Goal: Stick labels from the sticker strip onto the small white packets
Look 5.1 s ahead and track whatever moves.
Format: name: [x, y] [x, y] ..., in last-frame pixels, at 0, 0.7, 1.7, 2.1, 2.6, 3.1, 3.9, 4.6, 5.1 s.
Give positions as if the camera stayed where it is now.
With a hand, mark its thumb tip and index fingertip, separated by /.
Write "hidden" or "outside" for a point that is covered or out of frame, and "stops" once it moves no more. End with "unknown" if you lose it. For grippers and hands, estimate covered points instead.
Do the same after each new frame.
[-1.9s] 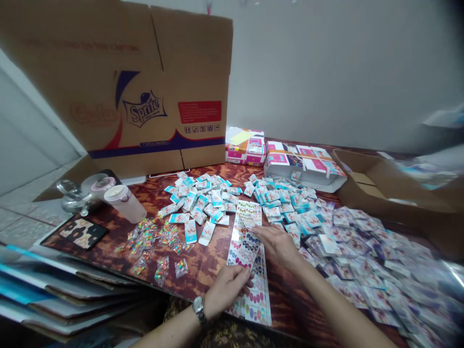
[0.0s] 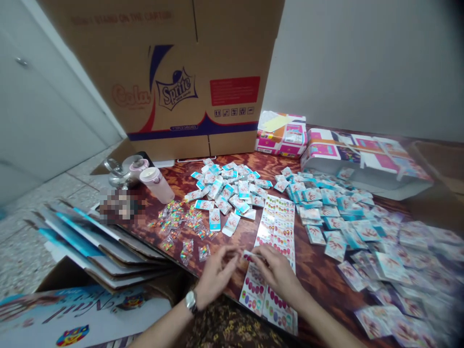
colorful nail sticker sheet: [248, 255] [233, 245] [239, 245] [256, 236] [256, 235] [252, 244] hidden hidden hidden
small white and blue packet: [231, 223] [231, 223] [233, 227] [246, 230] [248, 240] [247, 246] [250, 250] [246, 248] [243, 251]
small bag of colorful beads: [204, 252] [224, 253] hidden hidden hidden hidden hidden hidden hidden
left hand: [234, 257]/[237, 251] [218, 273]/[224, 257] [236, 227]/[241, 224] [241, 233]/[249, 218] [239, 246]/[251, 232] [239, 250]/[251, 233] [243, 262]/[256, 252] [241, 257]/[250, 240] [239, 257]/[247, 241]
right hand: [255, 256]/[251, 259] [236, 246]/[236, 250] [245, 248]/[241, 248] [261, 237]/[261, 241] [257, 244]/[259, 247] [255, 249]/[253, 241] [252, 252]/[253, 250] [256, 252]/[246, 239] [252, 249]/[245, 245]

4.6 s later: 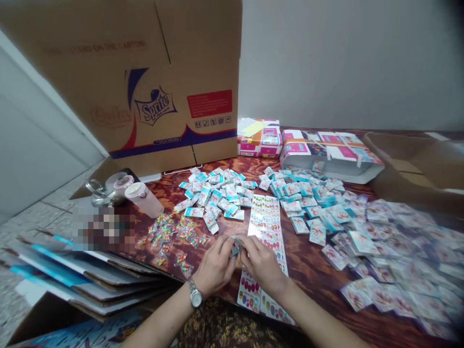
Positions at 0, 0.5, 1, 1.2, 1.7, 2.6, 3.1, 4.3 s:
colorful nail sticker sheet: hidden hidden hidden hidden hidden [255, 253] [245, 253] [229, 261]
small white and blue packet: [236, 247] [233, 250] [233, 248] [233, 248] [243, 254] hidden hidden hidden
left hand: [232, 256]/[239, 239] [231, 257]/[236, 240] [231, 258]/[231, 236] [232, 257]/[232, 234] [233, 257]/[234, 233] [250, 275]/[251, 248] [235, 239]/[238, 237] [221, 257]/[222, 254]
right hand: [244, 249]/[234, 238] [240, 246]/[234, 244] [240, 246]/[233, 244] [240, 250]/[233, 237] [238, 252]/[232, 237] [256, 241]/[253, 241] [255, 249]/[242, 245] [232, 259]/[227, 256]

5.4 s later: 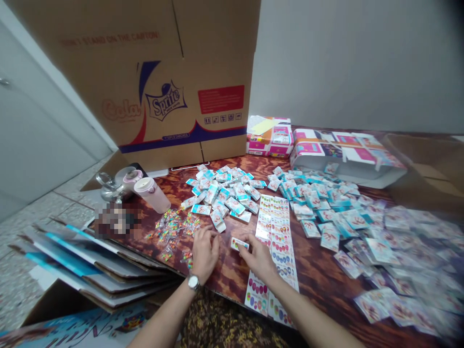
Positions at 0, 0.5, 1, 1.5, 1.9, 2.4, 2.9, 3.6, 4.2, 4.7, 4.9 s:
colorful nail sticker sheet: [240, 245] [237, 241] [248, 239] [251, 230] [254, 237] hidden hidden hidden hidden hidden hidden
small white and blue packet: [218, 221] [218, 221] [221, 225] [237, 228] [244, 239] [245, 243] [247, 243] [246, 247] [240, 244] [237, 248] [236, 251]
small bag of colorful beads: [210, 235] [228, 241] hidden hidden hidden hidden hidden hidden hidden hidden hidden
left hand: [215, 236]/[218, 236] [231, 241]/[237, 242] [216, 221]/[229, 213] [232, 236]/[233, 219] [239, 246]/[246, 230] [238, 250]/[245, 233] [241, 256]/[254, 240] [240, 255]/[247, 234] [239, 253]/[240, 230] stops
right hand: [240, 244]/[239, 245] [237, 244]/[234, 239] [247, 237]/[246, 235] [250, 231]/[246, 228] [248, 237]/[246, 236] [250, 242]/[248, 239] [250, 244]/[249, 234] [253, 245]/[247, 238] [248, 245]/[241, 242] [244, 249]/[236, 234] [244, 252]/[235, 238]

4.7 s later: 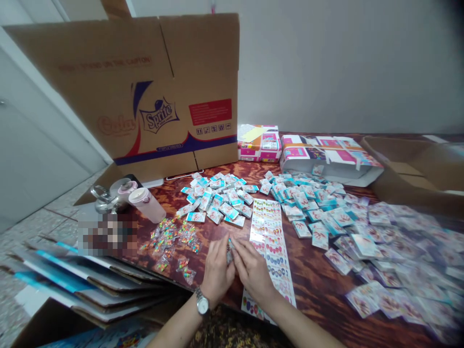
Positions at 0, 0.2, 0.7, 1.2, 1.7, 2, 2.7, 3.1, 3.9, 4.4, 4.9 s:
colorful nail sticker sheet: hidden hidden hidden [257, 253] [257, 253] [263, 252] [250, 258] [241, 261] [234, 260] [232, 268] [233, 257]
small white and blue packet: [230, 251] [229, 254] [228, 254] [252, 216] hidden hidden hidden hidden hidden hidden hidden
small bag of colorful beads: [183, 265] [183, 265] [183, 265] [183, 265] [183, 265] [183, 265] [183, 265] [183, 265] [183, 265] [183, 265] [225, 266]
left hand: [231, 257]/[231, 234] [231, 256]/[230, 235] [232, 257]/[231, 238] [238, 254]/[230, 227] [244, 268]/[248, 253] [260, 268]/[253, 234] [241, 251]/[246, 249] [238, 252]/[244, 251] [235, 265]/[236, 256] [206, 281]/[208, 273] [214, 267]/[217, 255]
right hand: [236, 251]/[228, 238] [236, 254]/[227, 241] [238, 254]/[228, 242] [260, 213]/[258, 204] [275, 258]/[268, 235] [272, 241]/[261, 239] [251, 256]/[247, 241] [252, 260]/[245, 260] [247, 275]/[233, 267] [236, 267]/[236, 272] [235, 255]/[236, 261]

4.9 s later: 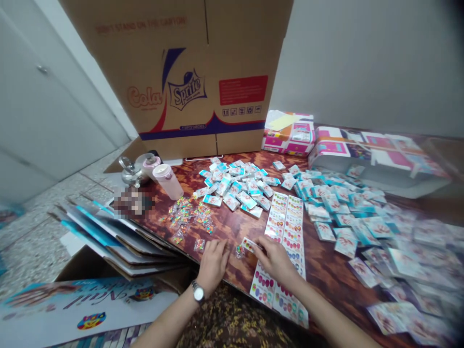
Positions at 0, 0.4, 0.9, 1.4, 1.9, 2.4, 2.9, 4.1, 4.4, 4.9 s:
colorful nail sticker sheet: [249, 246] [257, 242] [252, 243] [269, 238] [280, 213] [278, 228] [273, 235] hidden hidden hidden
small white and blue packet: [246, 200] [246, 200] [246, 200] [247, 196] [263, 213] [262, 230] [266, 237] [267, 238] [267, 242] [260, 239]
left hand: [228, 250]/[231, 240] [245, 247]/[241, 247] [251, 241]/[244, 242] [249, 199]/[256, 200] [260, 213]/[266, 206] [264, 229]/[269, 221] [260, 243]/[269, 227] [259, 248]/[269, 236] [259, 248]/[270, 236] [257, 247]/[260, 226]
right hand: [252, 244]/[252, 249] [260, 241]/[261, 247] [255, 243]/[250, 247] [272, 237]/[270, 243] [285, 216]/[280, 216] [275, 230]/[275, 236] [274, 234]/[274, 239] [274, 243]/[265, 235] [273, 240]/[266, 232] [267, 238]/[262, 235]

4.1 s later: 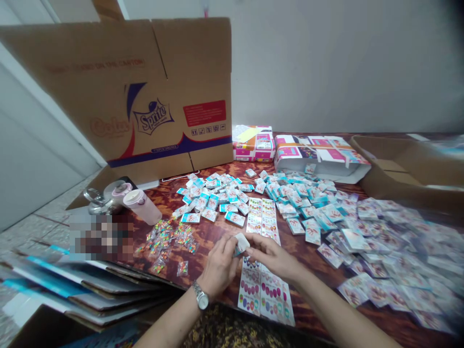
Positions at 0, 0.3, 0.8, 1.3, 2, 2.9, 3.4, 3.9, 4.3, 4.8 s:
colorful nail sticker sheet: hidden hidden hidden hidden [254, 255] [254, 255] [250, 259] [250, 254] [237, 258] [235, 261]
left hand: [235, 256]/[242, 242] [236, 256]/[243, 242] [234, 255]/[233, 234] [240, 252]/[236, 228] [250, 280]/[254, 262] [258, 276]/[254, 246] [244, 246]/[245, 242] [247, 256]/[247, 245] [236, 257]/[236, 247] [191, 270]/[193, 259]
right hand: [245, 248]/[237, 242] [244, 244]/[238, 239] [240, 244]/[235, 243] [242, 238]/[238, 227] [270, 254]/[265, 234] [271, 240]/[268, 242] [263, 268]/[251, 271] [251, 251]/[246, 249] [252, 269]/[238, 263] [238, 260]/[237, 263]

